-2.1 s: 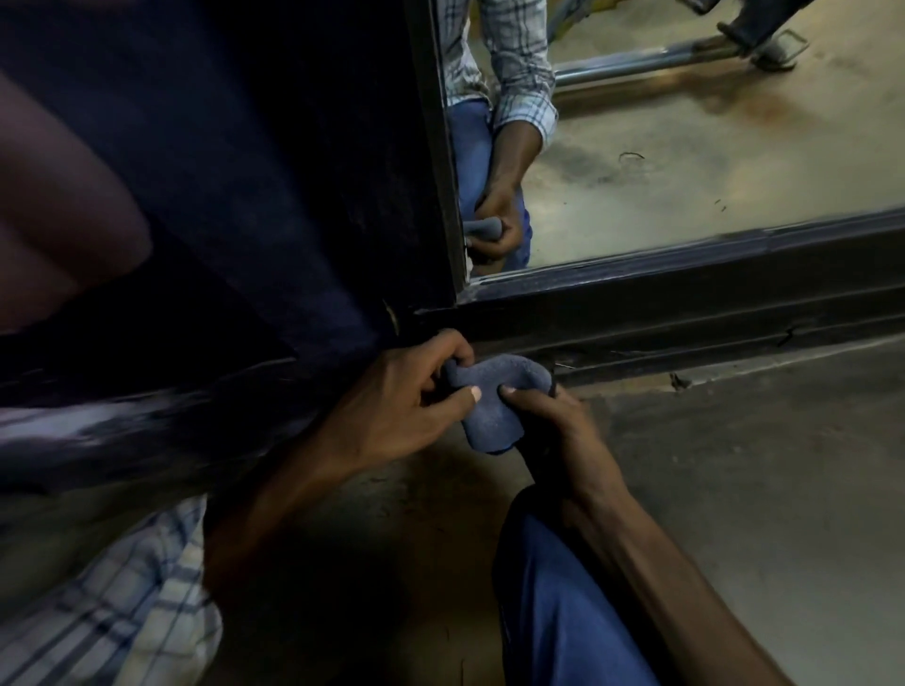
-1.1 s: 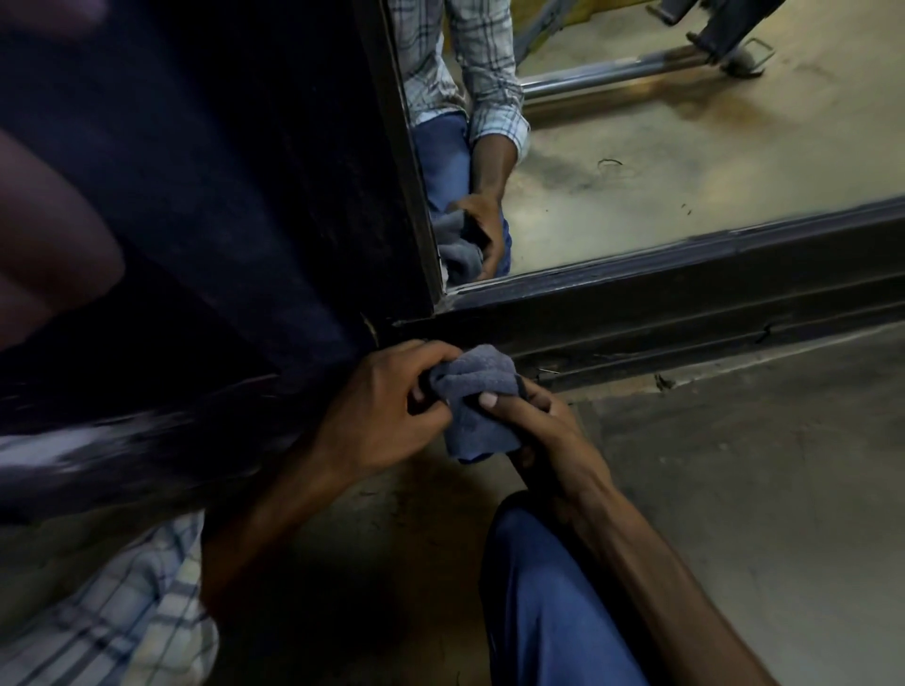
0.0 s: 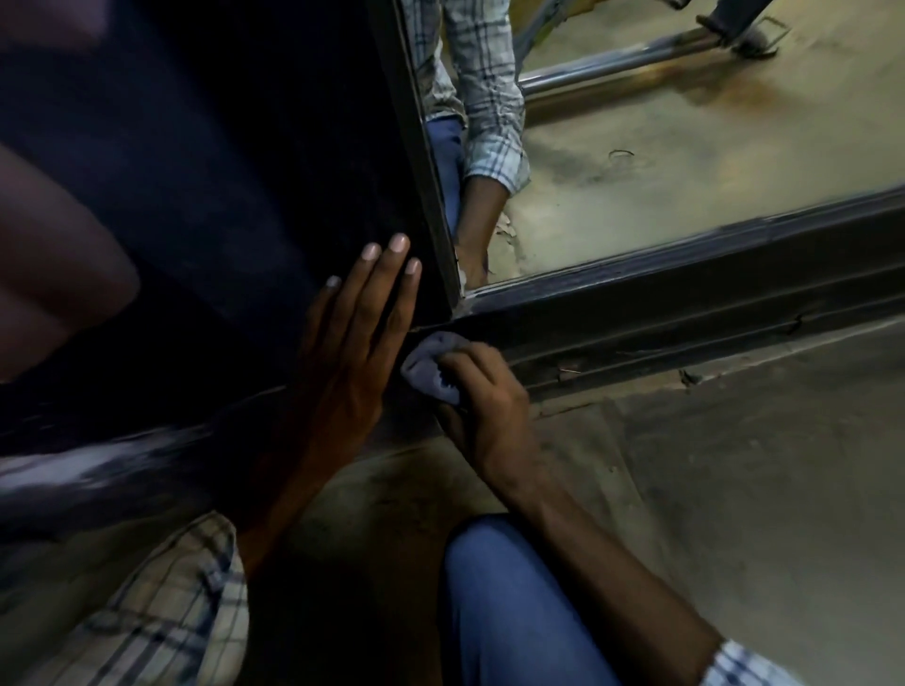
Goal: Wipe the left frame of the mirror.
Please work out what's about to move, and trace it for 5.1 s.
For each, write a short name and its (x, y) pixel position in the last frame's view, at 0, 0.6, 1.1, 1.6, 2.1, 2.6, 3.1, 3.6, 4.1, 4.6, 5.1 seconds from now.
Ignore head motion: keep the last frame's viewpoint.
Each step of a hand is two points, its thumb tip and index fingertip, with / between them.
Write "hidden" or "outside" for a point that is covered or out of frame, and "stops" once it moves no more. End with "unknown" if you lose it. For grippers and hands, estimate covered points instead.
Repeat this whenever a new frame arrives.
blue-grey cleaning cloth: (433, 368) (519, 341) (632, 286) (684, 281) (689, 286) (756, 251) (904, 206) (904, 204) outside outside outside
left hand: (376, 316)/(398, 255) (434, 353)/(449, 266) (480, 352)/(514, 284) (504, 344)/(536, 279) (559, 337)/(597, 272) (614, 326)/(658, 257) (682, 313)/(737, 244) (713, 306)/(775, 233) (806, 288)/(874, 212) (862, 270)/outside outside
right hand: (436, 392)/(440, 362) (526, 361)/(530, 330) (615, 313)/(628, 275) (673, 304)/(693, 274) (669, 311)/(690, 280) (734, 281)/(762, 239) (875, 233)/outside (883, 236)/outside outside outside outside

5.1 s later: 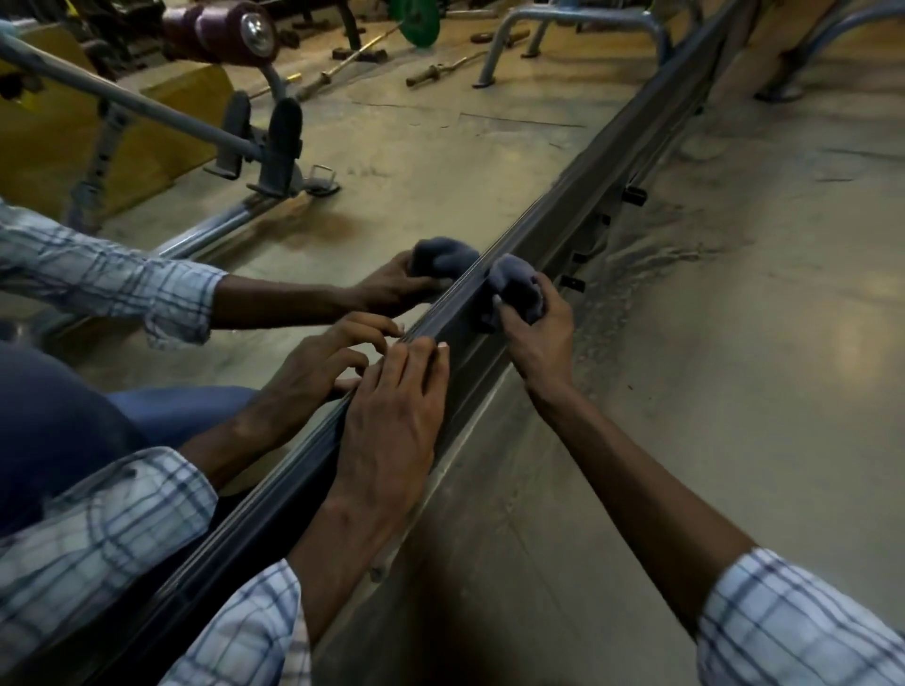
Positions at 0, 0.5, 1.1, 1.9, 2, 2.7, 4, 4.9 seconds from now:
blue-grey cleaning cloth: (515, 286) (519, 274) (549, 229) (602, 168) (607, 163) (614, 146) (655, 114) (682, 80)
left hand: (420, 442)/(427, 356) (476, 384)/(475, 304) (514, 341)/(510, 269) (549, 270)/(544, 210) (549, 263)/(546, 203) (557, 250)/(558, 191) (624, 179)/(623, 131) (678, 121)/(666, 84)
right hand: (497, 301)/(504, 278) (507, 284)/(514, 260) (545, 238)/(549, 220) (600, 181)/(604, 160) (604, 170)/(611, 152) (618, 160)/(613, 137) (653, 123)/(653, 110) (677, 86)/(679, 79)

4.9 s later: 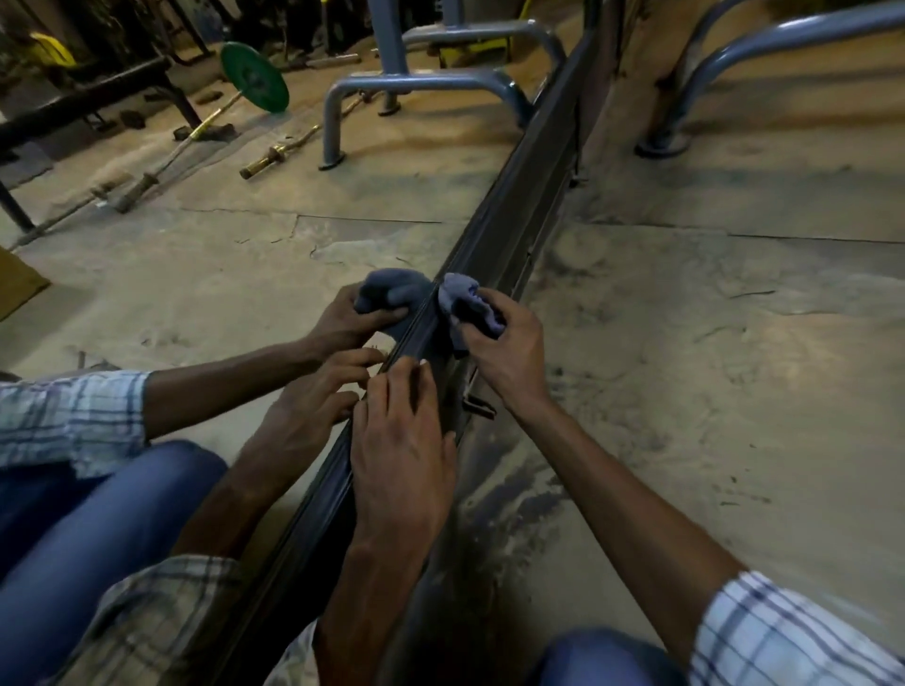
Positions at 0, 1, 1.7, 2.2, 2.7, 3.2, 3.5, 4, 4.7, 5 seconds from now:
blue-grey cleaning cloth: (467, 307) (486, 229) (502, 212) (539, 156) (538, 152) (564, 107) (578, 91) (576, 80) (593, 53) (595, 45)
left hand: (459, 424)/(420, 355) (480, 340)/(461, 280) (481, 283)/(464, 244) (479, 269)/(464, 244) (516, 240)/(500, 188) (541, 180)/(533, 138) (552, 150)/(546, 111) (565, 120)/(560, 84) (580, 108)/(572, 72) (577, 92)/(572, 69)
right hand: (459, 321)/(462, 303) (487, 243)/(485, 217) (506, 226)/(496, 202) (540, 173)/(535, 145) (542, 166)/(533, 141) (561, 116)/(561, 97) (576, 97)/(578, 83) (579, 92)/(575, 70) (591, 54)/(589, 46) (597, 51)/(593, 42)

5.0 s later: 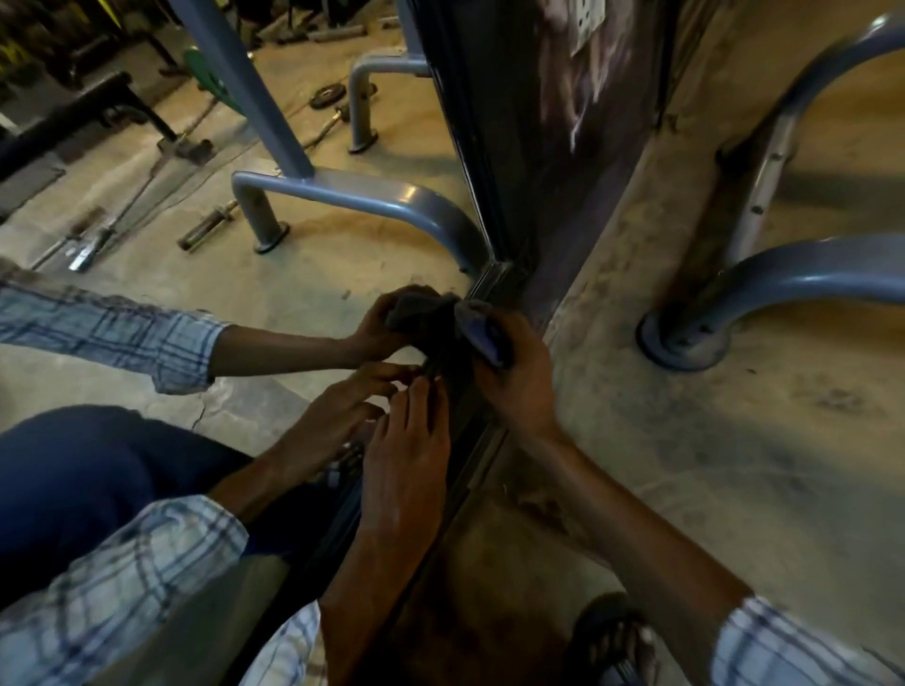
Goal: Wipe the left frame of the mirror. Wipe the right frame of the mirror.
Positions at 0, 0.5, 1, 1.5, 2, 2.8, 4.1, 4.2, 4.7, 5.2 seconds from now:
blue-grey cleaning cloth: (482, 334) (536, 269) (554, 280) outside hidden hidden hidden hidden hidden hidden
left hand: (423, 453)/(423, 397) (450, 429)/(451, 359) (478, 368)/(480, 317) (628, 50)/outside unknown
right hand: (481, 350)/(482, 321) (529, 281)/(530, 271) (553, 285)/(547, 278) outside unknown

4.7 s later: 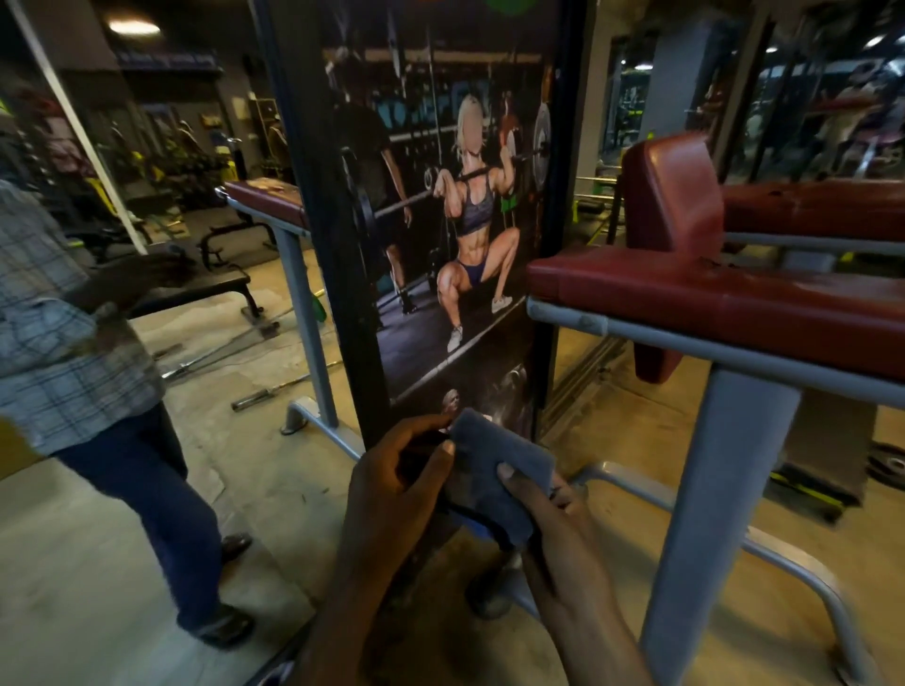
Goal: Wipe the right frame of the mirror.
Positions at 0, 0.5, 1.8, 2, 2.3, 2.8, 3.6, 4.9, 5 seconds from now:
blue-grey cleaning cloth: (496, 475) (403, 271) outside outside outside outside outside (313, 46) (291, 83)
left hand: (449, 451)/(450, 423) (324, 258)/(317, 219) outside outside outside outside outside outside (267, 5)/outside
right hand: (503, 477)/(493, 463) (409, 270)/(414, 253) outside outside outside outside outside (313, 77)/(306, 34) (295, 105)/(283, 66)

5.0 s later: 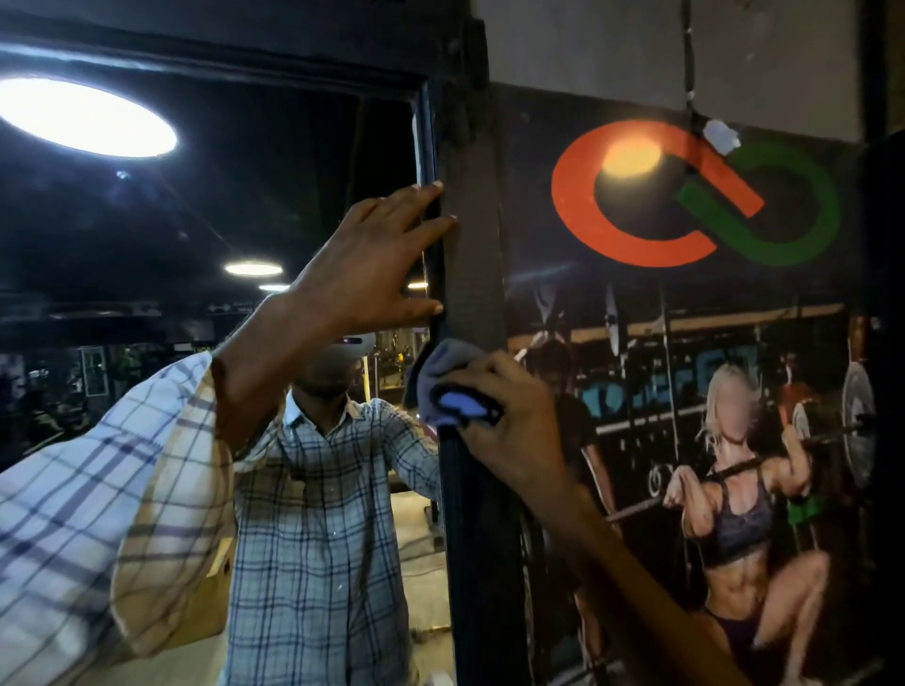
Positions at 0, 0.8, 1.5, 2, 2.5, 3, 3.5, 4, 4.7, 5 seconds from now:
blue-grey cleaning cloth: (454, 386) (463, 469) (503, 547) (480, 606) (479, 648) outside outside outside outside outside
left hand: (440, 306)/(451, 204) (464, 373)/(469, 267) (472, 444)/(475, 344) (472, 500)/(479, 401) (476, 563)/(481, 462) outside/(427, 626) outside outside outside outside
right hand: (455, 410)/(446, 369) (463, 494)/(453, 453) (510, 587)/(505, 541) (476, 621)/(491, 589) outside/(487, 651) outside outside outside outside outside

